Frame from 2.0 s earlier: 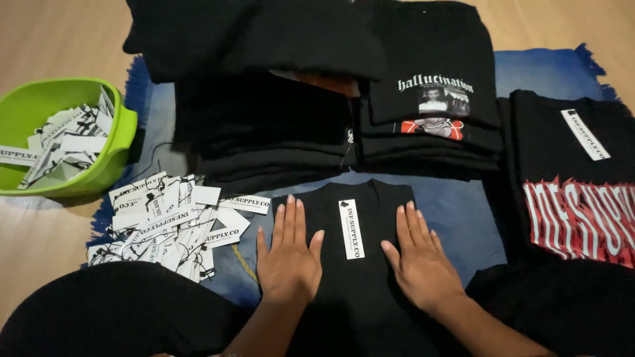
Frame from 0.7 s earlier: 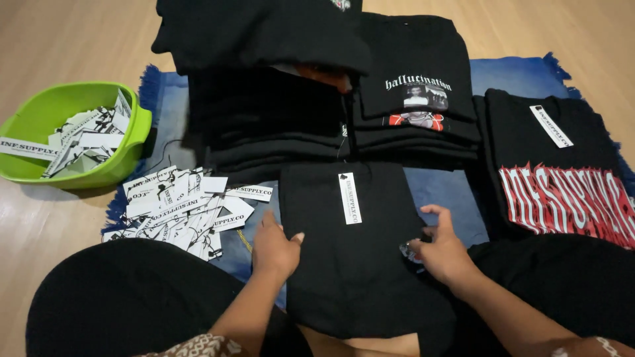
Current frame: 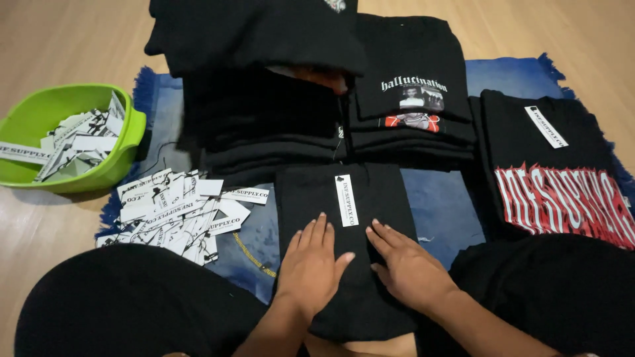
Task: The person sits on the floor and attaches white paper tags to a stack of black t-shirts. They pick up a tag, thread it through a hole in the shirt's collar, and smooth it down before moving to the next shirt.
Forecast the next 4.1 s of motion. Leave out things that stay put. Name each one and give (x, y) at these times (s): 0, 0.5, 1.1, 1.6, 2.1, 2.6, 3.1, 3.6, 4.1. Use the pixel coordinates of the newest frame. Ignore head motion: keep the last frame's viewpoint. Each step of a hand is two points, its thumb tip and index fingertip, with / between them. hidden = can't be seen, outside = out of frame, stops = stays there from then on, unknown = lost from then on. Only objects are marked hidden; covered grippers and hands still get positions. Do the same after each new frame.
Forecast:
left hand: (349, 254)/(327, 226) (347, 234)/(337, 197) (330, 212)/(338, 204) (322, 208)/(336, 207) (329, 210)/(338, 208) (344, 235)/(339, 213) (318, 231)/(318, 195) (325, 238)/(297, 206) (293, 229)/(289, 214)
right hand: (379, 271)/(373, 233) (383, 270)/(377, 264) (381, 259)/(354, 206) (375, 253)/(346, 202) (372, 261)/(343, 212) (382, 239)/(366, 227) (379, 246)/(368, 200) (382, 243)/(389, 207) (408, 237)/(411, 222)

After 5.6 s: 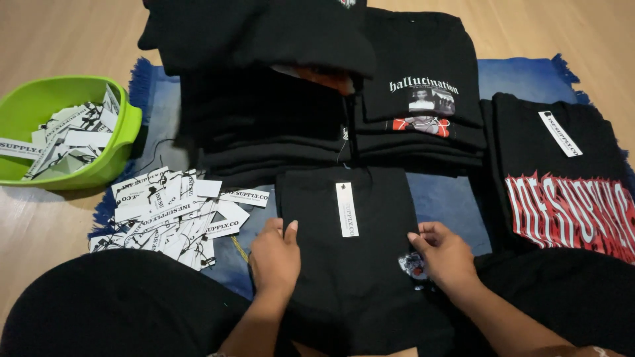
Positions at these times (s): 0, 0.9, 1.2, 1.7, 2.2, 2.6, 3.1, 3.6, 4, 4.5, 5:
left hand: (291, 226)/(282, 228) (290, 221)/(282, 233) (290, 230)/(276, 219) (362, 241)/(345, 202) (372, 256)/(358, 202) (361, 222)/(353, 196) (350, 213)/(350, 195) (355, 218)/(350, 198) (355, 219)/(352, 200) (350, 214)/(352, 200) (348, 212)/(351, 200)
right hand: (414, 239)/(415, 235) (409, 233)/(410, 244) (409, 243)/(423, 223) (397, 255)/(375, 214) (393, 255)/(371, 216) (392, 252)/(370, 208) (388, 249)/(361, 206) (379, 242)/(352, 213) (381, 240)/(354, 218) (351, 240)/(354, 230) (353, 240)/(360, 238)

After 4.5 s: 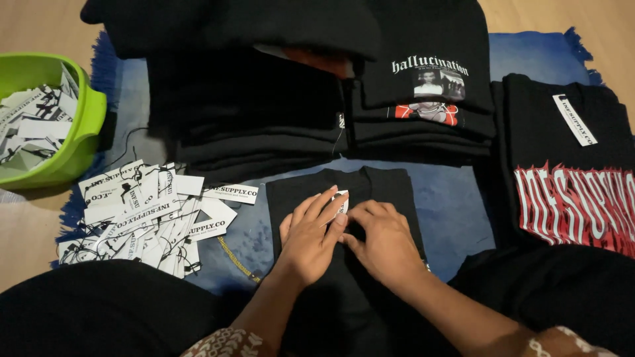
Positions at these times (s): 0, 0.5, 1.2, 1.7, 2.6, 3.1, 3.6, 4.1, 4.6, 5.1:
folded black t-shirt with small chest graphic and white tag: (346, 261) (346, 260) (346, 259) (346, 259) (349, 259) (347, 266) (347, 266) (359, 262) (458, 258) (553, 217)
left hand: (344, 214)/(346, 196) (342, 212)/(345, 196) (347, 216)/(344, 196) (348, 217)/(343, 195) (359, 243)/(346, 195) (287, 228)/(263, 223) (289, 222)/(276, 217) (302, 217)/(291, 221) (385, 178)/(373, 187) (496, 134)/(471, 130)
right hand: (344, 240)/(348, 228) (346, 239)/(354, 236) (347, 239)/(358, 234) (344, 241)/(363, 231) (377, 229)/(403, 190) (410, 231)/(432, 226) (414, 227)/(425, 225) (431, 236)/(415, 223) (526, 224)/(508, 204) outside/(620, 177)

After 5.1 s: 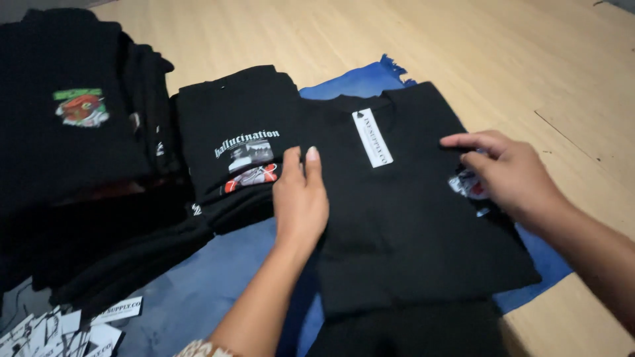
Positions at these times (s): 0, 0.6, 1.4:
folded black t-shirt with small chest graphic and white tag: (407, 201) (425, 160) (432, 152)
left hand: (311, 156)/(304, 154) (376, 186)/(356, 186) (333, 220)/(331, 220)
right hand: (469, 159)/(445, 147) (489, 173)/(491, 151) (550, 172)/(551, 173)

